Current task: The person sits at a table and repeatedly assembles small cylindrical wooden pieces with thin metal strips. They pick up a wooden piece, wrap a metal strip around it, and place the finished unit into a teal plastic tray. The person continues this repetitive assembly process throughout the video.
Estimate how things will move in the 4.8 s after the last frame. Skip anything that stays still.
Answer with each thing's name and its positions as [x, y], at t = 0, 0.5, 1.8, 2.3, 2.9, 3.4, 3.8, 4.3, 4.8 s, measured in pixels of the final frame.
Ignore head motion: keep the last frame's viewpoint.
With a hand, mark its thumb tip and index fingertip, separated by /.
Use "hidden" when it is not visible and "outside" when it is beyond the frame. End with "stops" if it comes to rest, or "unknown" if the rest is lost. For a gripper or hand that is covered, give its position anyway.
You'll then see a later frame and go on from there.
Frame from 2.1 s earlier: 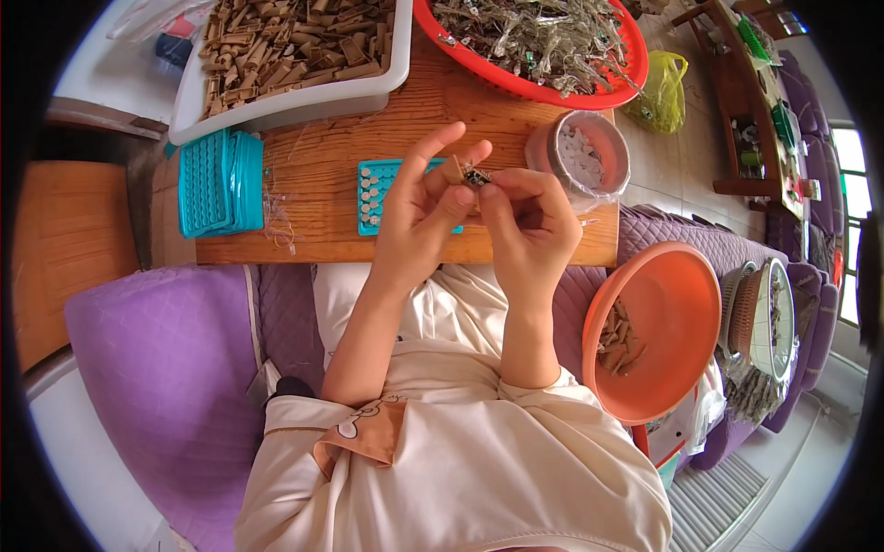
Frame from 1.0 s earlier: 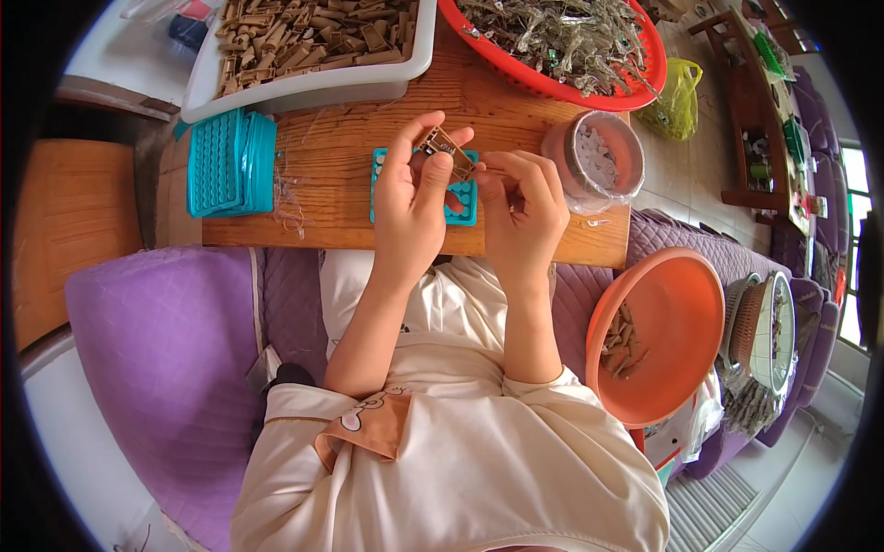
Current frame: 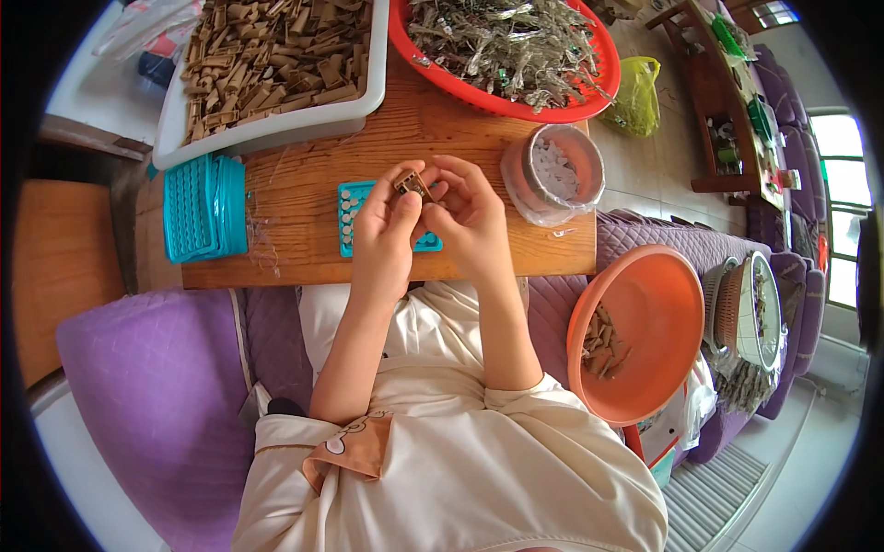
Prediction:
brown cylindrical casing half: [413, 189] [352, 212] [324, 232] [319, 234] [335, 234] [326, 236] [311, 236] [335, 236] [357, 242]
small circuit board with wire light string: [406, 184] [350, 197] [319, 217] [315, 221] [331, 219] [323, 222] [308, 221] [331, 222] [358, 237]
left hand: [414, 188]/[418, 164] [349, 202]/[359, 180] [318, 220]/[328, 200] [314, 223]/[325, 205] [332, 224]/[340, 203] [322, 224]/[334, 208] [307, 224]/[319, 209] [337, 230]/[345, 209] [360, 247]/[365, 228]
right hand: [429, 206]/[434, 165] [422, 208]/[417, 188] [342, 220]/[335, 212] [354, 191]/[348, 182] [349, 226]/[349, 214] [354, 216]/[350, 204] [358, 206]/[351, 195] [345, 225]/[341, 217] [372, 240]/[368, 224]

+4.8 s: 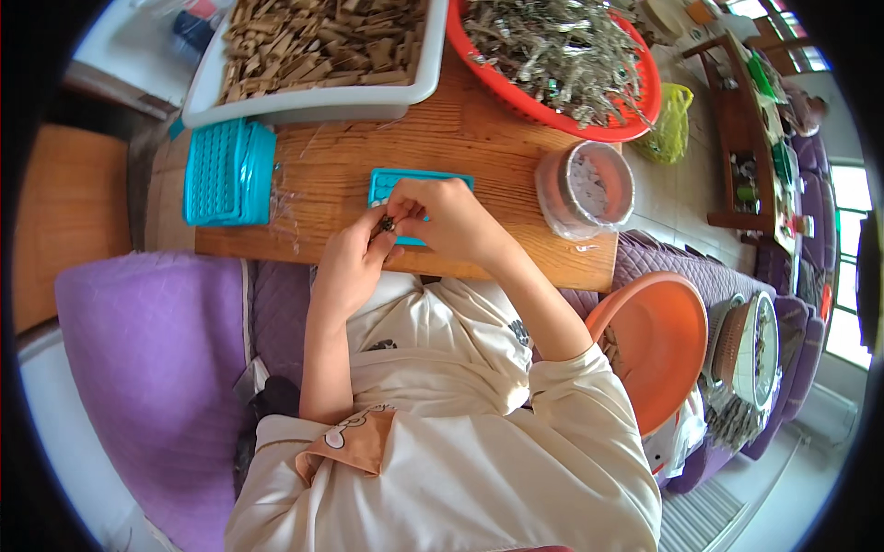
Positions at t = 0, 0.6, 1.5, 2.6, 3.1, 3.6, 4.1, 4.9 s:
brown cylindrical casing half: [385, 228] [400, 221] [416, 240] [407, 255] [399, 226] [368, 160] [402, 162] [402, 176]
brown cylindrical casing cover half: hidden hidden hidden hidden [386, 51] [446, 69] [450, 158] [423, 176]
small circuit board with wire light string: [387, 224] [403, 217] hidden [407, 243] [391, 213] [358, 148] [398, 157] hidden
left hand: [388, 234]/[395, 215] [417, 228]/[421, 212] [427, 245]/[437, 224] [397, 238]/[415, 220] [378, 219]/[385, 188] [352, 157]/[351, 118] [400, 176]/[391, 123] unknown
right hand: [402, 228]/[401, 212] [416, 227]/[414, 187] [727, 189]/[748, 179] [375, 45]/[376, 42] [399, 54]/[400, 46] [463, 91]/[463, 71] [453, 190]/[465, 154] [429, 208]/[440, 176]

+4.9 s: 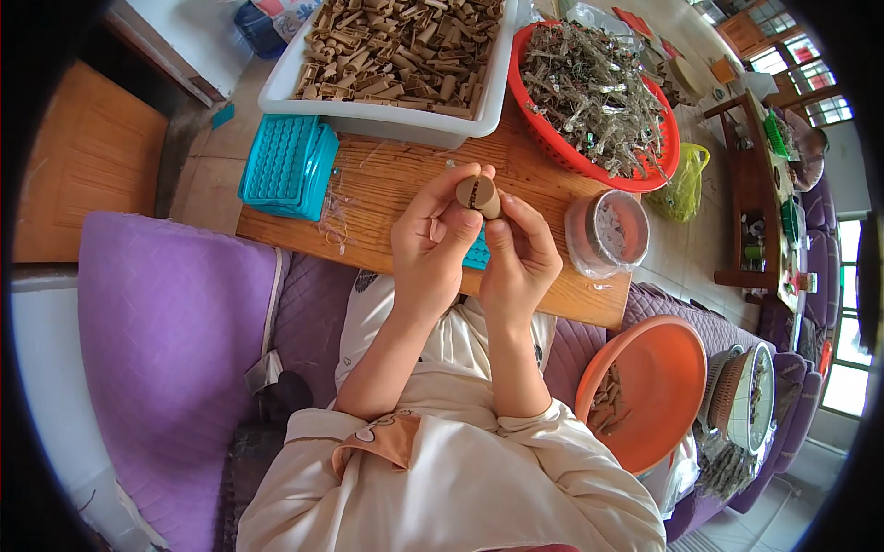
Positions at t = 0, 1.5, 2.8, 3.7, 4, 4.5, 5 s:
brown cylindrical casing half: [468, 195] [482, 217] hidden hidden hidden [606, 185] [629, 295]
brown cylindrical casing cover half: [486, 197] [491, 222] hidden hidden hidden [609, 191] [631, 298]
small white pull tab: hidden hidden hidden hidden hidden [658, 258] [650, 294]
right hand: [486, 225]/[500, 199] [484, 253]/[488, 234] [636, 233]/[631, 221] [629, 228]/[629, 222] [631, 230]/[631, 223] [629, 260]/[635, 260] [650, 300]/[658, 301]

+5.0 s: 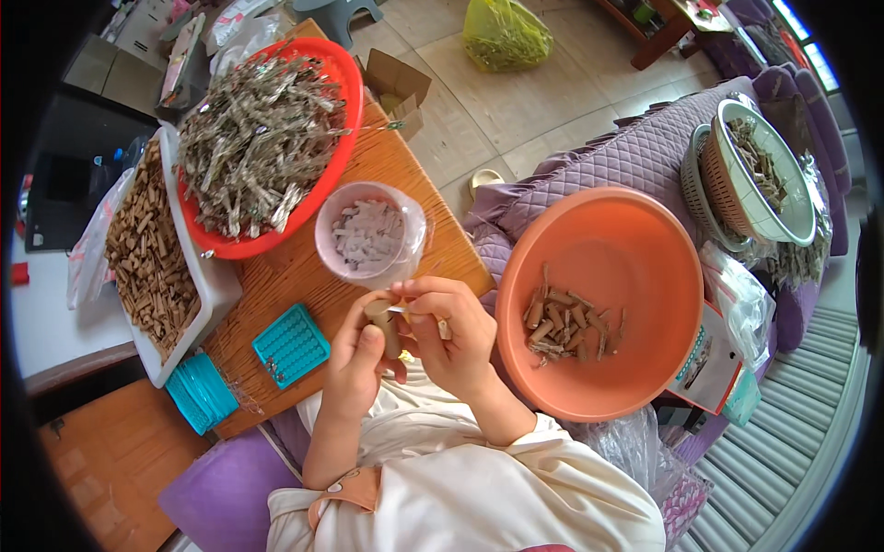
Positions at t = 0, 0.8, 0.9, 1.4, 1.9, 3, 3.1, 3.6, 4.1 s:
brown cylindrical casing half: [383, 326] [495, 260] [492, 261] [476, 284] [468, 280] [464, 274] [460, 273] hidden hidden
brown cylindrical casing cover half: [388, 326] [498, 261] [495, 261] [479, 284] [471, 281] [467, 274] [463, 273] hidden hidden
small white pull tab: [396, 309] [507, 256] [505, 253] hidden hidden hidden hidden hidden hidden
left hand: [371, 325]/[392, 291] [494, 245]/[507, 246] [490, 242]/[506, 245] [479, 270]/[488, 270] [465, 264]/[479, 266] [475, 278]/[480, 269] [471, 279]/[476, 271] [433, 267]/[433, 258] [383, 319]/[380, 313]
right hand: [410, 307]/[416, 303] [516, 256]/[522, 251] [516, 254]/[520, 247] [490, 274]/[494, 268] [482, 279]/[485, 262] [479, 282]/[478, 265] [476, 280]/[473, 267] [487, 127]/[487, 127] [472, 102]/[477, 103]

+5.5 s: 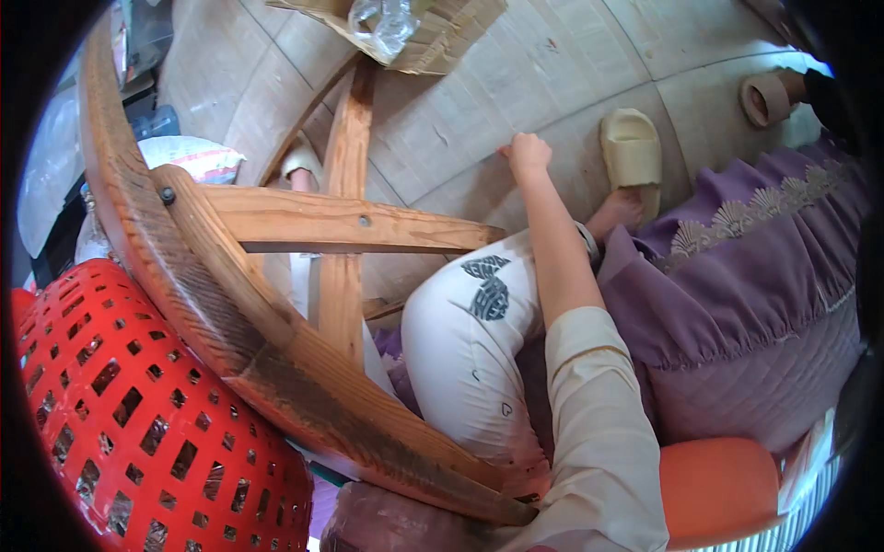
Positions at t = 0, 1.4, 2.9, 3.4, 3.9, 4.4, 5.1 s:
brown cylindrical casing half: hidden hidden [277, 511] [288, 517] [292, 513] [304, 507] [312, 506]
brown cylindrical casing cover half: hidden hidden [277, 511] [289, 517] [293, 514] [305, 507] [313, 507]
silver button battery: hidden hidden hidden hidden hidden [315, 411] [297, 457]
left hand: [399, 497]/[393, 488] [417, 482]/[410, 471] [286, 515]/[271, 505] [303, 523]/[286, 516] [303, 522]/[292, 509] [314, 513]/[304, 504] [323, 517]/[313, 497]
right hand: [500, 149]/[518, 150] [345, 115]/[345, 115] [330, 503]/[322, 502] [337, 459]/[329, 456] [334, 466]/[325, 463] [314, 411]/[299, 400] [326, 505]/[317, 503]

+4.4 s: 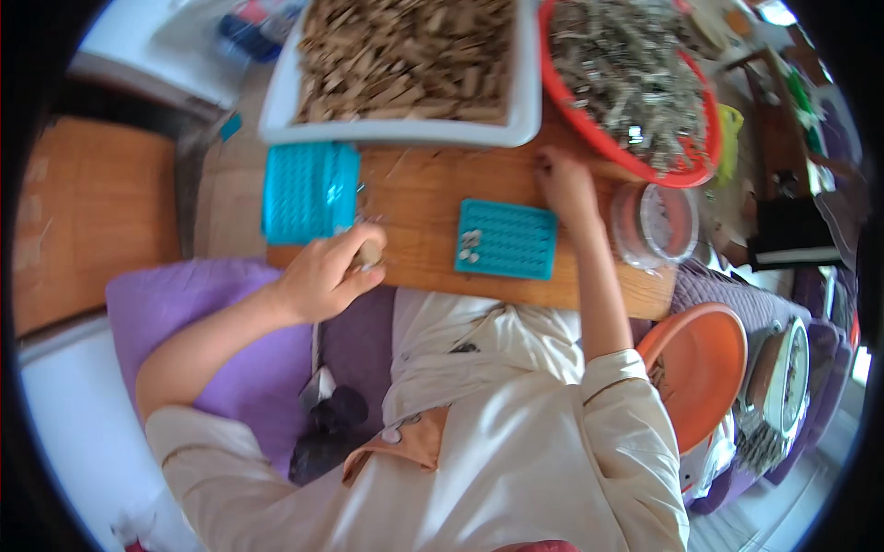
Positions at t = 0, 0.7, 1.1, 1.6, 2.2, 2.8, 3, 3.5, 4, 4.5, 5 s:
brown cylindrical casing half: [367, 254] [358, 271] [354, 285] [424, 298] hidden hidden hidden hidden hidden hidden hidden
brown cylindrical casing cover half: [370, 254] [361, 272] [357, 287] [428, 301] hidden hidden hidden hidden hidden hidden hidden
small green circuit board with wire light string: hidden [716, 195] [716, 195] hidden hidden hidden hidden hidden [406, 280] [405, 259] [426, 295]
left hand: [382, 271]/[376, 248] [377, 293]/[369, 261] [374, 314]/[372, 261] [382, 324]/[368, 244] [377, 326]/[386, 262] [376, 324]/[389, 271] [373, 329]/[389, 279] [369, 320]/[388, 278] [393, 286]/[400, 250] [385, 263]/[389, 246] [417, 293]/[417, 278]
right hand: [542, 169]/[543, 155] [442, 258]/[443, 242] [361, 315]/[362, 256] [434, 324]/[441, 303] [683, 367]/[687, 360] [744, 177]/[751, 176] [804, 160]/[808, 158] unknown

